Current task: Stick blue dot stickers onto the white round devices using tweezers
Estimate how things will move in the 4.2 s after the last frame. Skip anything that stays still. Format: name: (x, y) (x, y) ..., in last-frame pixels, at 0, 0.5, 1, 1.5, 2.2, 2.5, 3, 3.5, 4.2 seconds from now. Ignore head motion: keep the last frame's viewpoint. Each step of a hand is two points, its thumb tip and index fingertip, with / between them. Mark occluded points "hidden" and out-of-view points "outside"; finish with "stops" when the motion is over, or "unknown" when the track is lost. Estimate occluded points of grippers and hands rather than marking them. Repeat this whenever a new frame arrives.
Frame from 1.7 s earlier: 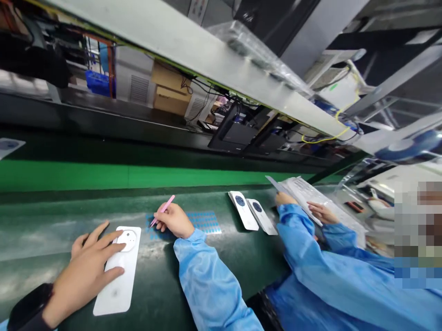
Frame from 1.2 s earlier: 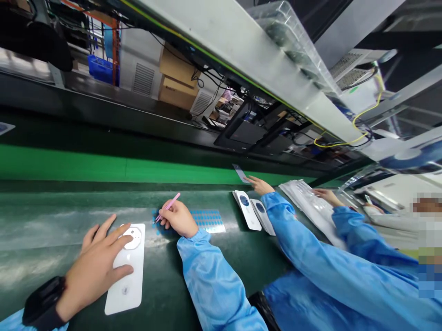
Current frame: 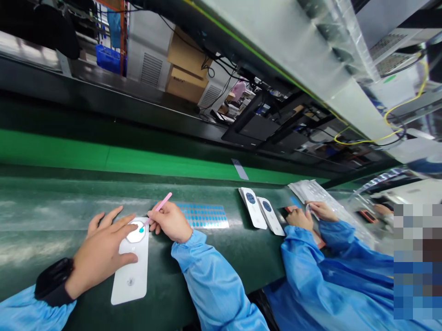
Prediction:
left hand: (127, 251)/(138, 230) (127, 252)/(138, 230) (128, 252)/(138, 230) (128, 252)/(137, 230) (127, 248)/(136, 235) (125, 247)/(133, 233) (125, 247)/(129, 232) stops
right hand: (141, 212)/(149, 217) (142, 213)/(148, 218) (142, 214)/(148, 219) (142, 215)/(146, 219) (140, 216)/(145, 218) (140, 211)/(146, 214) (139, 206)/(149, 210) (136, 204)/(148, 210) (135, 203)/(148, 211)

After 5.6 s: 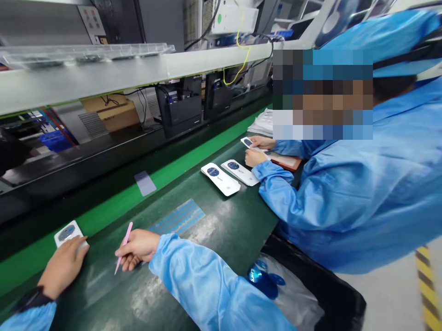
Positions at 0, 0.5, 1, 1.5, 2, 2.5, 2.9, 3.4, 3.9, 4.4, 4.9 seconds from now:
pink tweezers: (124, 246) (123, 247) (123, 252) (122, 253) (122, 251) (123, 250) (137, 226) (143, 230) (147, 230) (145, 231) (136, 249)
white phone back cover: (70, 239) (50, 243) (26, 248) (26, 248) (26, 248) (26, 248) (26, 248) hidden hidden hidden hidden
white phone back cover: (145, 183) (145, 183) (135, 187) (132, 183) (119, 213) (97, 263) outside (94, 322) (107, 322) (105, 329) (104, 327)
blue dot sticker: hidden hidden hidden hidden hidden hidden hidden hidden hidden (139, 255) (127, 284)
right hand: (110, 258)/(117, 260) (114, 259)/(120, 262) (114, 267)/(120, 266) (99, 263)/(117, 265) (91, 266)/(116, 266) (108, 260)/(117, 259) (126, 238)/(130, 238) (134, 240)/(135, 242) (139, 240)/(139, 242) (136, 238)/(141, 241) (120, 264)/(131, 264)

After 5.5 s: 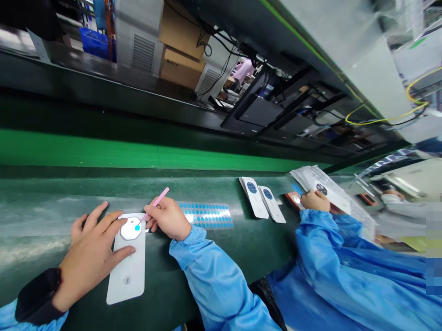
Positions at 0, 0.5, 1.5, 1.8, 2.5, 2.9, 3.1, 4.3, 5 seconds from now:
left hand: (127, 242)/(127, 225) (128, 242)/(128, 224) (129, 243)/(129, 225) (129, 243)/(128, 225) (129, 243)/(127, 225) (128, 243)/(128, 226) (128, 243)/(130, 232) (129, 242)/(133, 231) (130, 240)/(134, 230)

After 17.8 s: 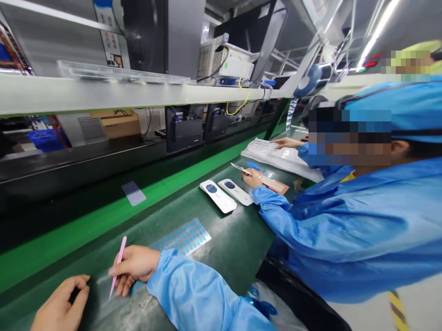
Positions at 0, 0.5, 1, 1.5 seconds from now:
pink tweezers: (118, 266) (115, 270) (110, 271) (117, 285)
white phone back cover: (134, 193) (128, 195) (118, 193) (113, 199)
left hand: (82, 276)/(83, 284) (126, 203)/(121, 202) (129, 201)/(121, 199) (116, 209)/(110, 203)
right hand: (85, 275)/(110, 281) (99, 300)/(104, 296) (126, 308)/(106, 309) (96, 305)/(105, 302)

